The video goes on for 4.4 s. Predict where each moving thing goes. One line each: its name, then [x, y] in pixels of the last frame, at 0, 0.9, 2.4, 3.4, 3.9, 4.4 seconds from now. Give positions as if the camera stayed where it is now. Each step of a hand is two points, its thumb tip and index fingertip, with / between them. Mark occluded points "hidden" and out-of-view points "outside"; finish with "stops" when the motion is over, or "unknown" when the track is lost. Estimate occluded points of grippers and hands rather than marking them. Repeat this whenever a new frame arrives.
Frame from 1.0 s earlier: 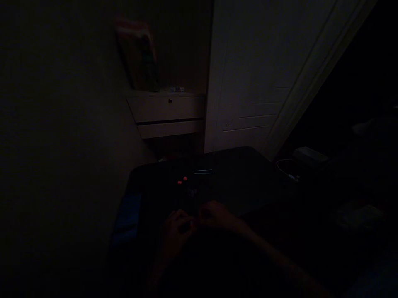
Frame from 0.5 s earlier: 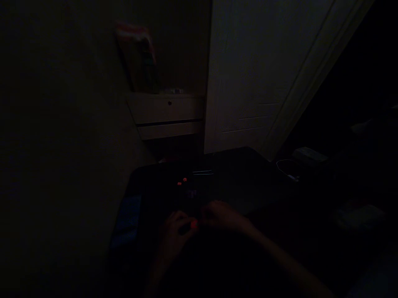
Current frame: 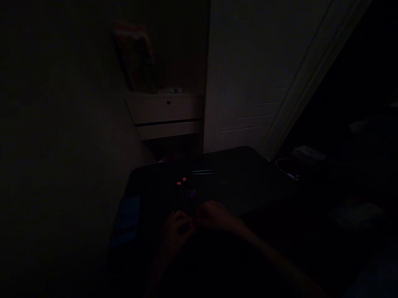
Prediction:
right hand: [195, 221]/[198, 222] [195, 223]/[200, 224] [200, 221]/[207, 222] [198, 220]/[202, 222] stops

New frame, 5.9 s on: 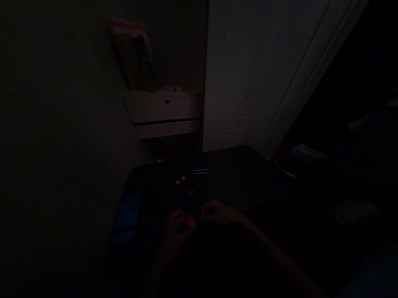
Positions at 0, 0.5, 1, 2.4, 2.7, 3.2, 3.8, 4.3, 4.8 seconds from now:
right hand: [198, 223]/[205, 223] [196, 224]/[203, 225] [196, 221]/[204, 221] [201, 222]/[204, 221] [195, 222]/[200, 222] [200, 215]/[206, 218] [195, 217]/[201, 221] stops

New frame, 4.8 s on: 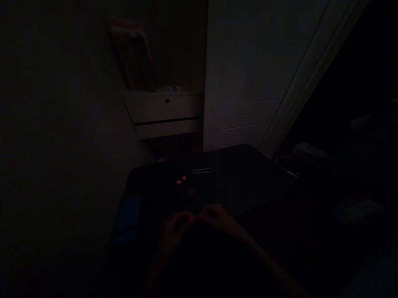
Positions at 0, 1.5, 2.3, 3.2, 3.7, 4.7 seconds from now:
right hand: [195, 217]/[201, 224] [202, 221]/[199, 225] [198, 227]/[193, 228] [202, 221]/[197, 223] [201, 229]/[198, 228] [200, 223]/[197, 225]

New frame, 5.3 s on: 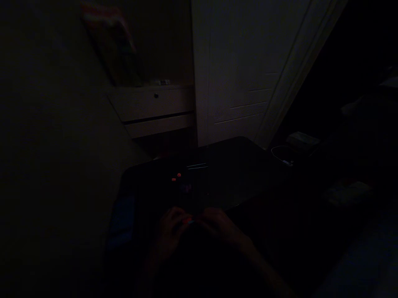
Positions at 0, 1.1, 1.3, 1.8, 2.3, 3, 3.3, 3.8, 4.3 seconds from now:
right hand: [198, 222]/[193, 223] [196, 224]/[194, 224] [199, 223]/[197, 224] [195, 220]/[194, 222] [194, 222]/[192, 222] [199, 218]/[198, 222] [198, 221]/[198, 225] [198, 225]/[198, 232] [196, 208]/[199, 214]

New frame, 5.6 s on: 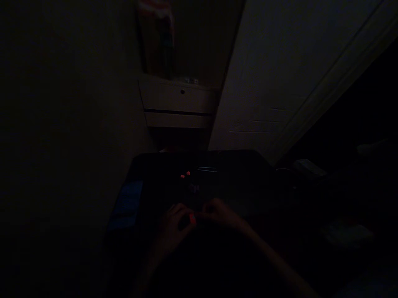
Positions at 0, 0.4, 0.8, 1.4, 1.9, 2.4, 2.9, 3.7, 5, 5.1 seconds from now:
right hand: [196, 215]/[201, 220] [195, 217]/[203, 223] [201, 210]/[200, 211] [199, 209]/[203, 217] stops

